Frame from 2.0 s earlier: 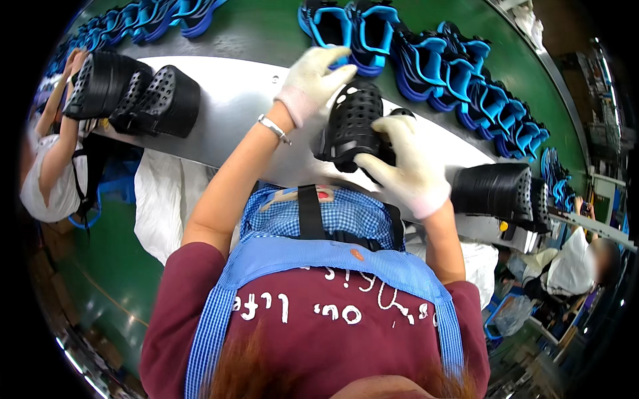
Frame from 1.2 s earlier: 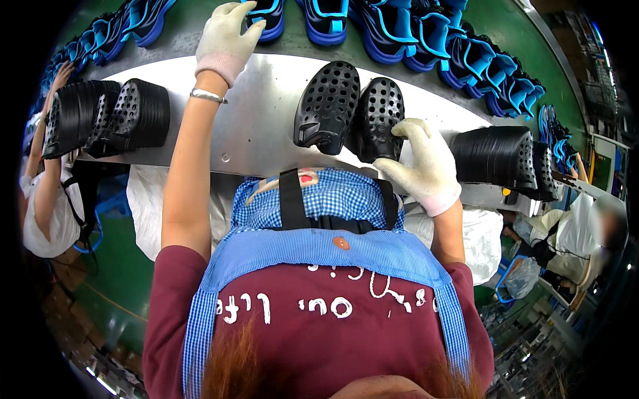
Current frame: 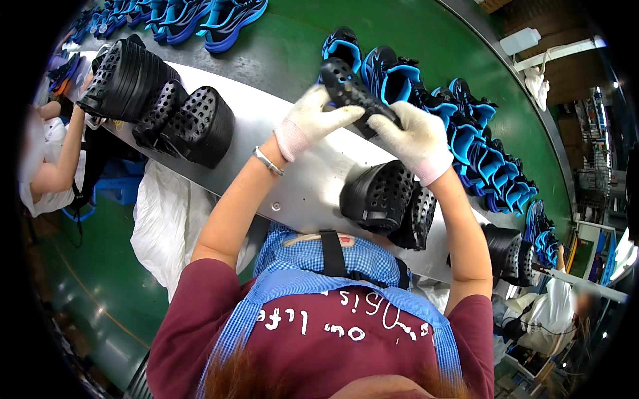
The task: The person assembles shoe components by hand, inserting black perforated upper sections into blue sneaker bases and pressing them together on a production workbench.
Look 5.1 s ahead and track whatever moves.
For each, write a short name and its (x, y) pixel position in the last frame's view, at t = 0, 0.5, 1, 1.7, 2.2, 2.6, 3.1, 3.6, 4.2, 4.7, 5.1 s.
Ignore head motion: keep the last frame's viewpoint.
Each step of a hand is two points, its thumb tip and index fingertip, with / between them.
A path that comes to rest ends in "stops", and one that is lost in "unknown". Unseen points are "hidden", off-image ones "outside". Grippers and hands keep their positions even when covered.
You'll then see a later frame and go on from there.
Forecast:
black and blue sneaker: (341, 52) (342, 56) (335, 53) (328, 49) (324, 55) (297, 59) (299, 38) (295, 41) (289, 36) (286, 30) (286, 30)
black perforated shoe insert: (354, 96) (362, 66) hidden hidden hidden hidden hidden hidden hidden hidden hidden
black perforated shoe insert: (385, 195) (385, 195) (385, 195) (385, 195) (385, 195) (385, 195) (391, 196) (397, 198) (420, 208) (386, 182) (359, 142)
left hand: (356, 114)/(352, 101) (357, 95)/(354, 88) (350, 98)/(342, 94) (343, 98)/(333, 93) (325, 81)/(317, 74) (297, 69)/(295, 50) (282, 35)/(274, 18) (294, 38)/(280, 26) (289, 33)/(278, 18) (392, 145)/(413, 141) (351, 110)/(361, 101)
right hand: (371, 119)/(391, 128) (373, 60)/(393, 77) (337, 70)/(350, 75) (343, 66)/(341, 66) (335, 55)/(340, 55) (414, 202)/(418, 189) (388, 227)/(406, 205) (391, 243)/(412, 216) (412, 253)/(438, 227) (406, 238)/(428, 196) (372, 188)/(391, 176)

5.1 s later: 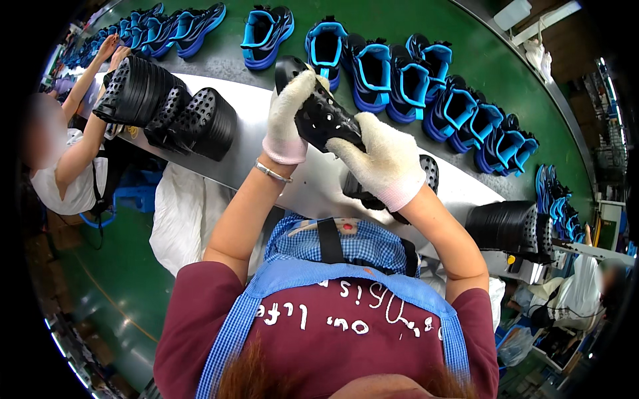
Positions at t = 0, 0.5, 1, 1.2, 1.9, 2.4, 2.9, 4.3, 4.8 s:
black and blue sneaker: (326, 52) (321, 45) (321, 49) (318, 51) (316, 48) (304, 50) (300, 45) (272, 40) (272, 40)
black perforated shoe insert: (318, 108) (344, 62) (330, 45) (329, 45) hidden hidden hidden hidden hidden
left hand: (301, 79)/(312, 72) (324, 79)/(324, 65) (336, 78)/(335, 69) (337, 77)/(337, 69) (329, 77)/(322, 76) (320, 77)/(312, 74) (310, 55)/(305, 43) (379, 102)/(375, 86) (378, 106)/(381, 82)
right hand: (331, 145)/(355, 136) (353, 74)/(380, 80) (337, 40)/(360, 41) (333, 42)/(360, 45) (321, 48)/(325, 50) (316, 45)/(315, 44) (380, 52)/(388, 48) (433, 214)/(442, 197) (420, 223)/(439, 200)

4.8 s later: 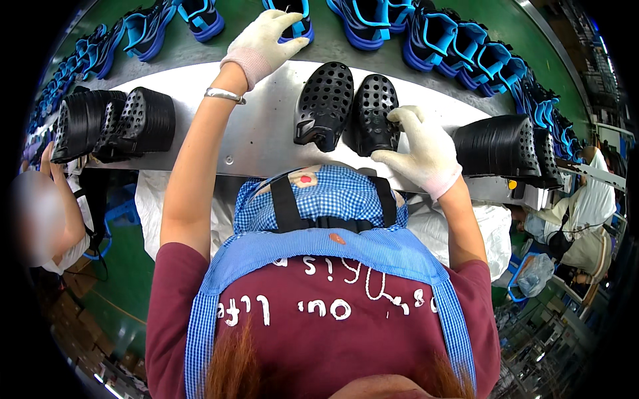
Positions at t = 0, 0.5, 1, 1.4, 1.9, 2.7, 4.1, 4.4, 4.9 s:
black and blue sneaker: (291, 19) (275, 11) (275, 11) (275, 11) (275, 11) (253, 4) (217, 5) (192, 5) (192, 5)
black perforated shoe insert: (376, 114) (375, 115) (378, 115) (311, 64) (275, 31) (263, 8) hidden hidden hidden
left hand: (301, 40)/(299, 15) (298, 44)/(298, 23) (297, 53)/(296, 34) (292, 26)/(344, 37) (272, 19)/(285, 22) (277, 35)/(275, 31) (234, 18)/(228, 6) (261, 117)/(265, 93) (301, 81)/(305, 58)
right hand: (381, 151)/(397, 121) (382, 157)/(394, 118) (384, 157)/(398, 116) (348, 134)/(345, 59) (291, 62)/(323, 56) (257, 5)/(283, 4) (259, 8)/(274, 9) (365, 72)/(366, 67) (382, 107)/(381, 101)

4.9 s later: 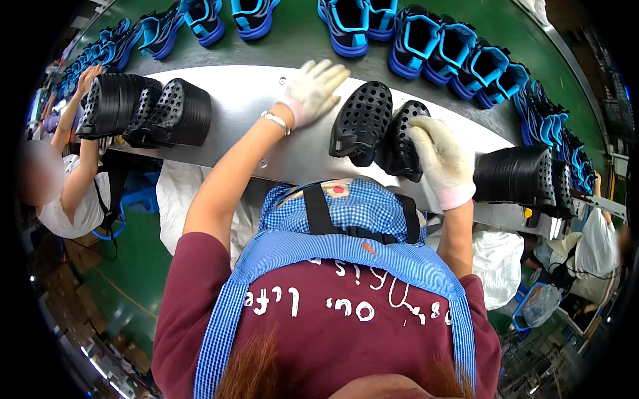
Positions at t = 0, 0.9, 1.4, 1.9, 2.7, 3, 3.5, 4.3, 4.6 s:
black and blue sneaker: (344, 25) (344, 25) (344, 25) (321, 5) (316, 15) (315, 17) (311, 14) (266, 2) (266, 2)
black and blue sneaker: (381, 17) (381, 17) (381, 17) (381, 17) (381, 17) (381, 17) (381, 17) (349, 6) (360, 33)
black and blue sneaker: (413, 43) (413, 43) (413, 43) (413, 43) (413, 43) (413, 43) (413, 43) (401, 35) (390, 30)
black perforated shoe insert: (362, 121) (356, 111) (336, 86) (357, 27) hidden hidden hidden hidden hidden
left hand: (338, 95)/(344, 74) (331, 54)/(363, 60) (324, 48)/(333, 42) (338, 37)/(339, 25) (342, 54)/(333, 53) (339, 55)/(328, 52) (335, 50)/(323, 46) (361, 40)/(359, 29) (362, 67)/(348, 62)
right hand: (415, 132)/(414, 126) (380, 163)/(395, 122) (344, 124)/(366, 100) (371, 36)/(394, 38) (334, 24)/(334, 28) (328, 21)/(328, 24) (308, 13)/(321, 17) (406, 56)/(416, 52) (433, 77)/(436, 71)

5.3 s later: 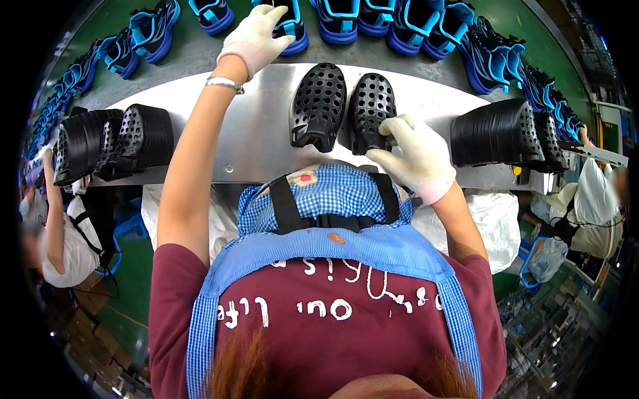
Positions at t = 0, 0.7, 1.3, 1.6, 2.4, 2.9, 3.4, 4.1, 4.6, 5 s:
black and blue sneaker: (285, 22) outside (242, 2) (251, 10) (243, 12) (240, 14) (230, 16) (179, 13) stops
black perforated shoe insert: (372, 113) (289, 49) (288, 20) (274, 11) hidden hidden hidden hidden hidden hidden
black perforated shoe insert: (319, 106) (319, 106) (319, 106) (319, 106) (319, 106) (319, 106) (319, 106) (321, 108) (292, 90) (278, 72)
left hand: (288, 36)/(282, 6) (280, 44)/(307, 36) (282, 39)/(276, 29) (283, 42)/(278, 35) (280, 49)/(271, 49) (274, 49)/(264, 51) (245, 28)/(239, 22) (251, 51)/(241, 33) (267, 46)/(307, 36) (242, 37)/(265, 34)
right hand: (375, 155)/(386, 132) (309, 99)/(328, 74) (302, 22)/(329, 29) outside/(310, 5) (249, 25)/(265, 23) (262, 22)/(264, 20) (260, 17)/(269, 12) (325, 150)/(339, 125) (318, 142)/(333, 97) (286, 114)/(315, 98)

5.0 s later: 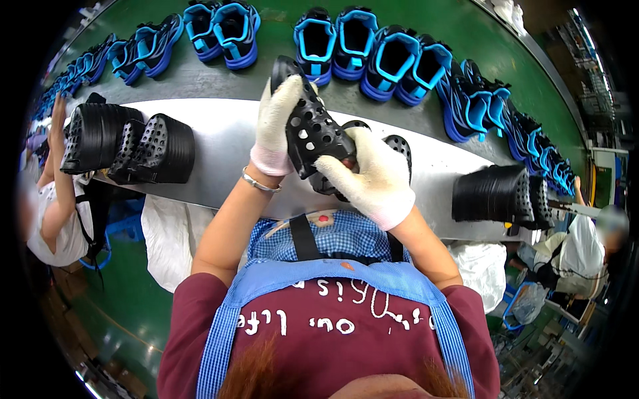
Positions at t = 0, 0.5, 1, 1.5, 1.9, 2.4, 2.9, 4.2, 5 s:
black and blue sneaker: (315, 45) (315, 45) (291, 39) (285, 41) (283, 38) (277, 41) (278, 46) (265, 49) (265, 49)
black perforated shoe insert: (310, 120) (333, 77) (331, 49) hidden hidden hidden hidden hidden hidden
black perforated shoe insert: (397, 156) (397, 156) (397, 156) (397, 156) (397, 156) (397, 156) (397, 156) (397, 156) (410, 171)
left hand: (289, 82)/(307, 82) (290, 62)/(299, 58) (319, 72)/(318, 62) (315, 76)/(306, 71) (310, 83)/(301, 80) (302, 84)/(294, 82) (278, 51)/(265, 58) (271, 87)/(270, 71) (310, 105)/(312, 92)
right hand: (319, 164)/(343, 151) (347, 102)/(371, 110) (343, 40)/(369, 49) (295, 51)/(306, 54) (288, 52)/(303, 52) (293, 48)/(299, 47) (283, 46)/(299, 36) (374, 105)/(381, 90) (413, 219)/(435, 183)

